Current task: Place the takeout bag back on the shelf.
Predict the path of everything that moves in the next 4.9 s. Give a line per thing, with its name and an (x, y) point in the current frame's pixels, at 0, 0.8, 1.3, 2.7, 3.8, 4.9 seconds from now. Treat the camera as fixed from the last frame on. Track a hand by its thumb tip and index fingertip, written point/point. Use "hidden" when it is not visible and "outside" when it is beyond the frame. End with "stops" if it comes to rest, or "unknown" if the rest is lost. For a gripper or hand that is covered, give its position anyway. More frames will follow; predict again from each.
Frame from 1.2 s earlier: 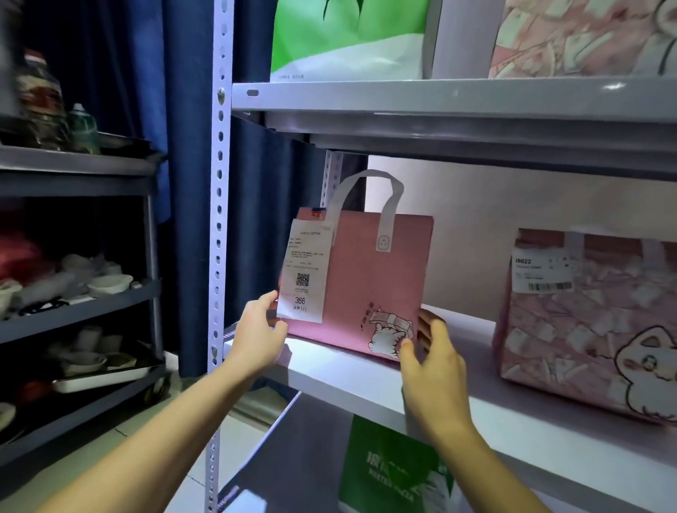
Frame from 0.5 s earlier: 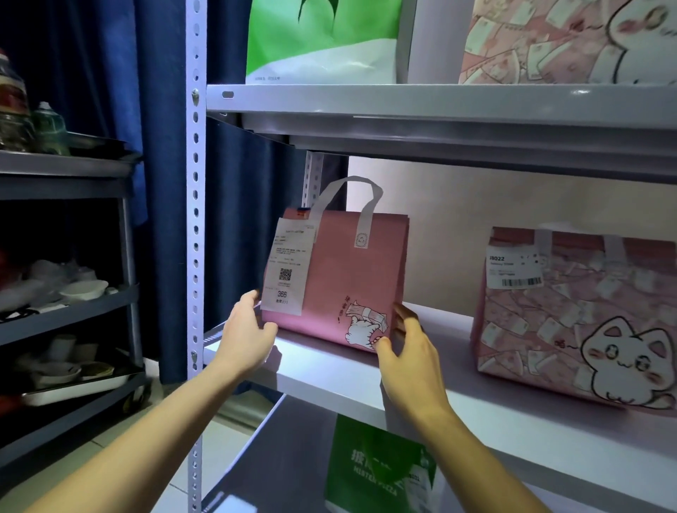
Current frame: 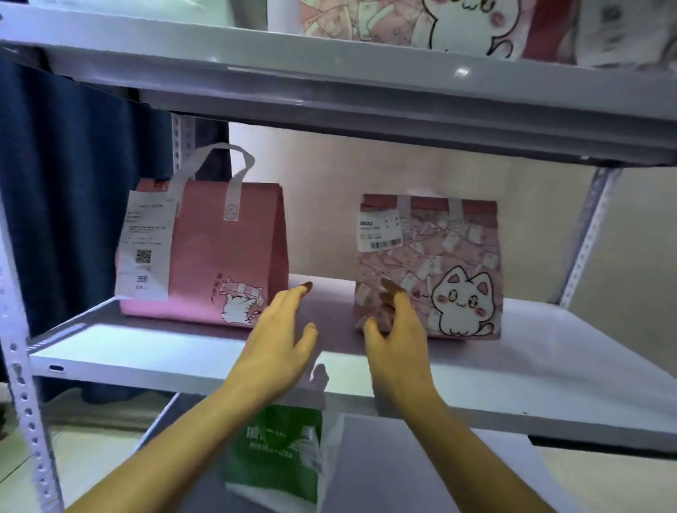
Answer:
pink patterned cat takeout bag: (428, 267) (412, 268) (393, 269) (400, 272) stops
green Mister Pizza takeout bag: (280, 453) (280, 453) (280, 453) (280, 453) (313, 471) outside
left hand: (313, 320)/(309, 279) (352, 320)/(350, 300) (326, 321)/(321, 312) (255, 495)/(266, 466) outside/(277, 492) outside
right hand: (371, 318)/(380, 287) (456, 328)/(468, 311) (437, 333)/(449, 316) (326, 475)/(330, 455) (361, 504)/(356, 488) outside

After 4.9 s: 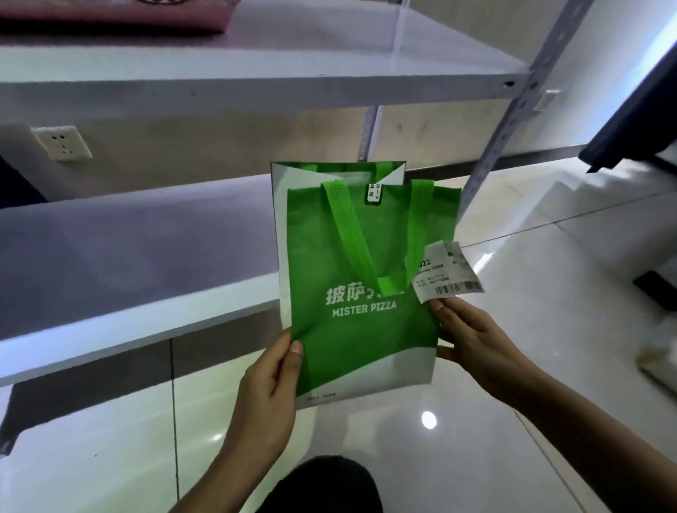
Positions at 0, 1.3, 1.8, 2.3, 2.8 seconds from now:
green Mister Pizza takeout bag: (362, 288) outside outside outside outside
left hand: (303, 345)/(324, 326) outside outside outside (344, 20)/outside
right hand: (442, 304)/(421, 294) outside outside outside (444, 9)/outside

